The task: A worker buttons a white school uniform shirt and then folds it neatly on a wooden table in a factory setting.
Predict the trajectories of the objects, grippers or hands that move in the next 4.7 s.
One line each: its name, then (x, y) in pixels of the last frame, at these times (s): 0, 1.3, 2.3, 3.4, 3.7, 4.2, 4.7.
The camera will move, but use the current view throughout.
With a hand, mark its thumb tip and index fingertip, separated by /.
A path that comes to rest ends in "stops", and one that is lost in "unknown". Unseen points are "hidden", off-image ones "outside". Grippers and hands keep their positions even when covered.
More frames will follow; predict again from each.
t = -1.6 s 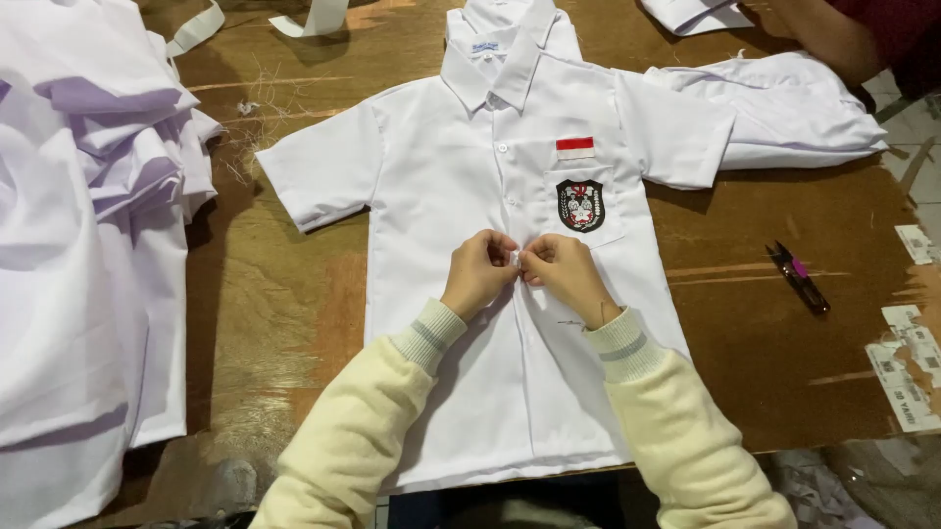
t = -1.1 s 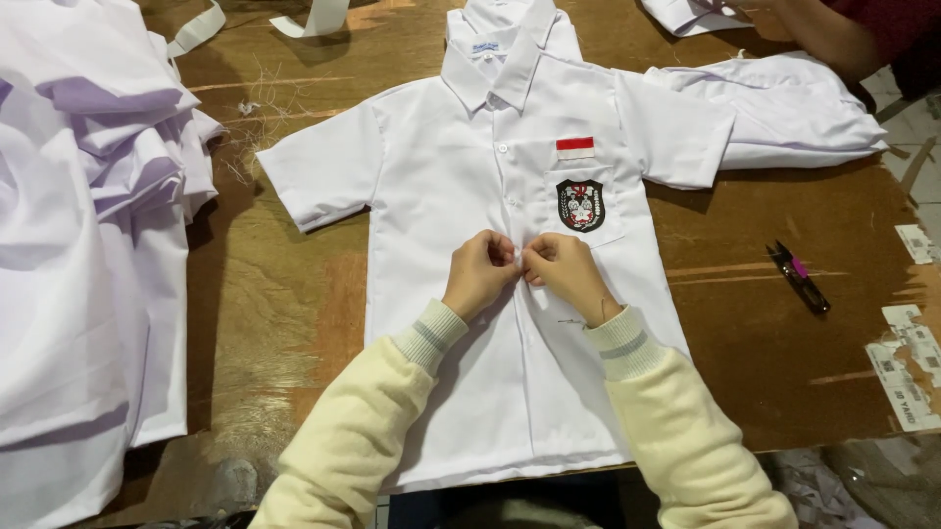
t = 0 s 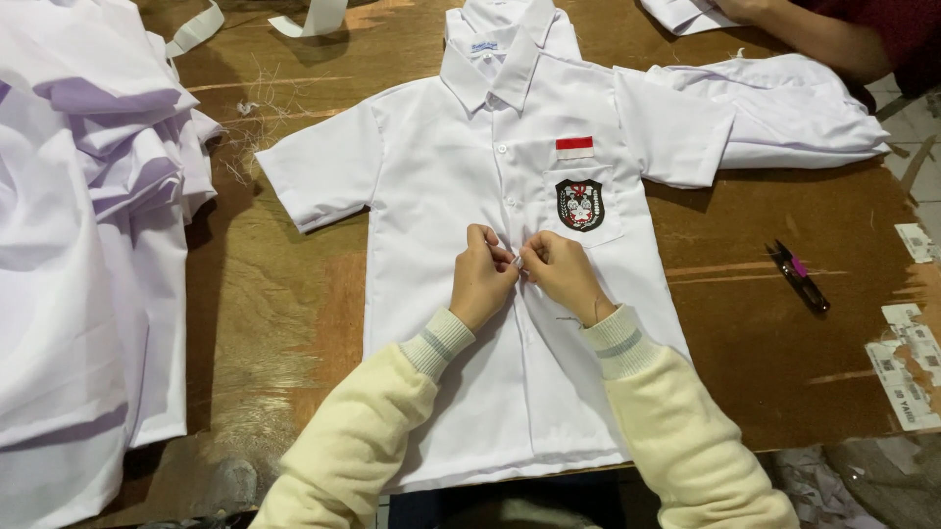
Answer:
left hand: (514, 267)/(497, 244) (511, 264)/(507, 250) (480, 159)/(485, 149) (492, 94)/(494, 94) (492, 114)/(498, 101) (519, 190)/(514, 150) (524, 171)/(522, 137)
right hand: (522, 252)/(524, 258) (523, 261)/(524, 255) (502, 448)/(496, 388) (485, 430)/(500, 374) (496, 444)/(499, 373) (496, 441)/(500, 375) (500, 392)/(521, 332)

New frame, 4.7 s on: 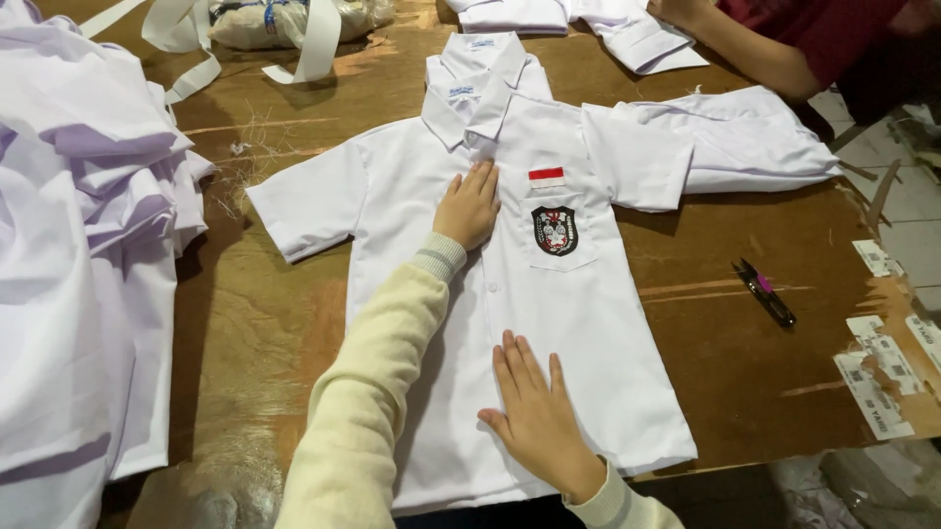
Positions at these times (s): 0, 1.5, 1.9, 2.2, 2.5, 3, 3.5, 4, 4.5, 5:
left hand: (499, 198)/(496, 167) (492, 356)/(489, 352) (499, 367)/(495, 357) (507, 369)/(500, 360) (510, 360)/(499, 357) (507, 355)/(501, 352) (508, 354)/(504, 356) (506, 353)/(504, 354) (507, 347)/(503, 342) (506, 343)/(496, 341)
right hand: (478, 410)/(496, 350) (493, 373)/(513, 364) (516, 356)/(517, 352) (523, 353)/(523, 350) (522, 353)/(523, 352) (525, 350)/(522, 345) (517, 347)/(514, 337) (515, 349)/(512, 342) (511, 350)/(516, 340) (506, 354)/(511, 343)

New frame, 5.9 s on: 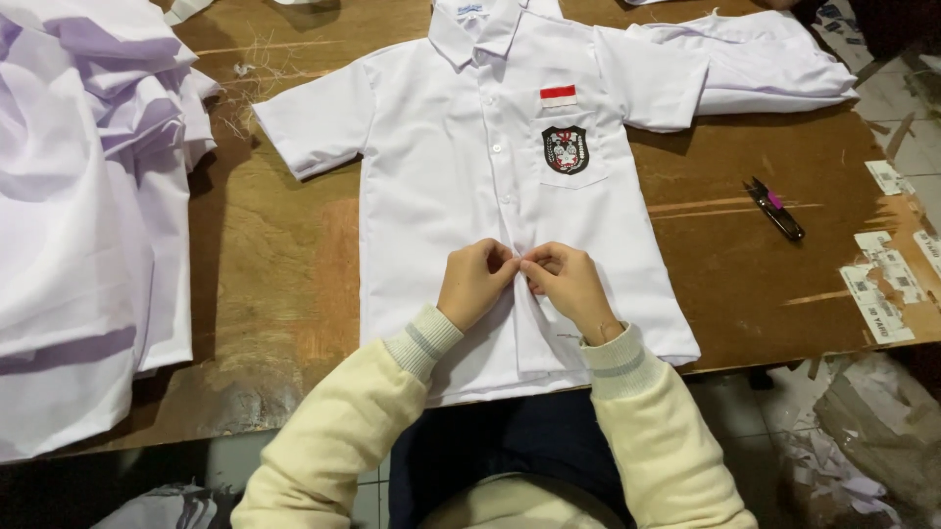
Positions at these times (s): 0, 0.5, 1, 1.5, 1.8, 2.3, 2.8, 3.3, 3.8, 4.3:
left hand: (519, 261)/(508, 263) (515, 266)/(508, 263) (509, 269)/(493, 251) (512, 269)/(504, 261) (512, 271)/(503, 264) (509, 272)/(496, 273) (508, 273)/(488, 280) (521, 271)/(503, 273) (521, 281)/(500, 268) (520, 278)/(501, 263)

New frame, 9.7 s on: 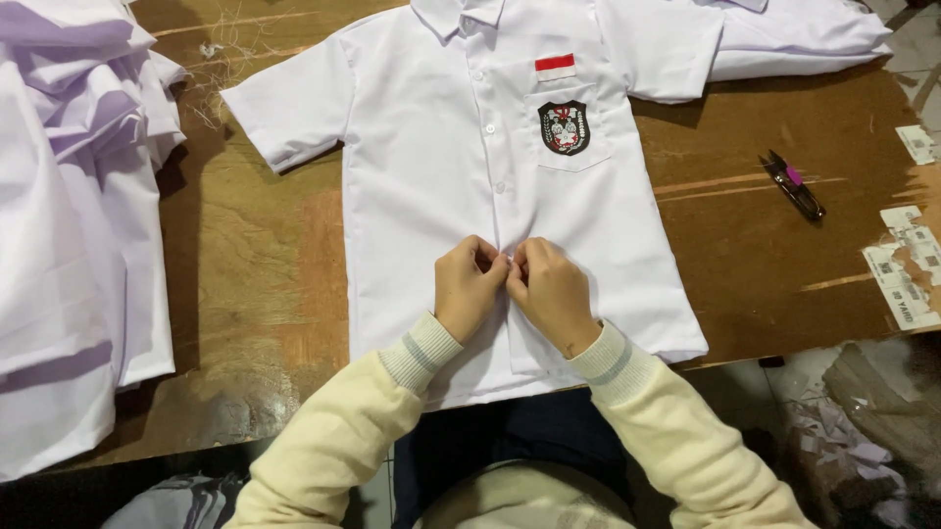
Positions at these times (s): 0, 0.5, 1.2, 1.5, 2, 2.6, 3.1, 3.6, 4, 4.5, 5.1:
left hand: (504, 258)/(496, 263) (505, 254)/(497, 257) (517, 273)/(513, 246) (517, 270)/(515, 247) (520, 268)/(516, 250) (518, 272)/(518, 251) (512, 269)/(516, 253) (514, 264)/(516, 251) (510, 265)/(498, 252) (513, 259)/(487, 242) (511, 257)/(481, 240)

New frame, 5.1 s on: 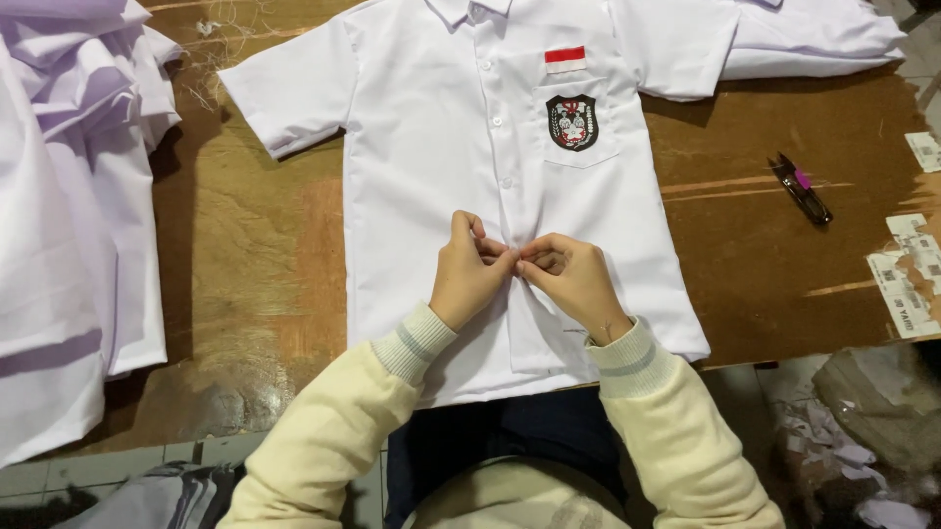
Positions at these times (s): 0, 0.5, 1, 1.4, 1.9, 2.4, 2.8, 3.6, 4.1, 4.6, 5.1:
left hand: (514, 253)/(484, 235) (518, 250)/(481, 238) (510, 251)/(482, 237) (508, 250)/(477, 236) (508, 252)/(481, 237) (508, 249)/(486, 236) (505, 249)/(490, 238) (507, 379)/(497, 359) (488, 235)/(489, 235) (491, 204)/(495, 177) (519, 181)/(518, 139)
right hand: (517, 267)/(522, 254) (520, 261)/(524, 253) (517, 259)/(522, 252) (519, 265)/(521, 251) (517, 270)/(524, 255) (519, 265)/(521, 252) (521, 262)/(522, 251) (533, 343)/(536, 318) (537, 366)/(532, 350) (538, 367)/(534, 364) (536, 365)/(530, 364)

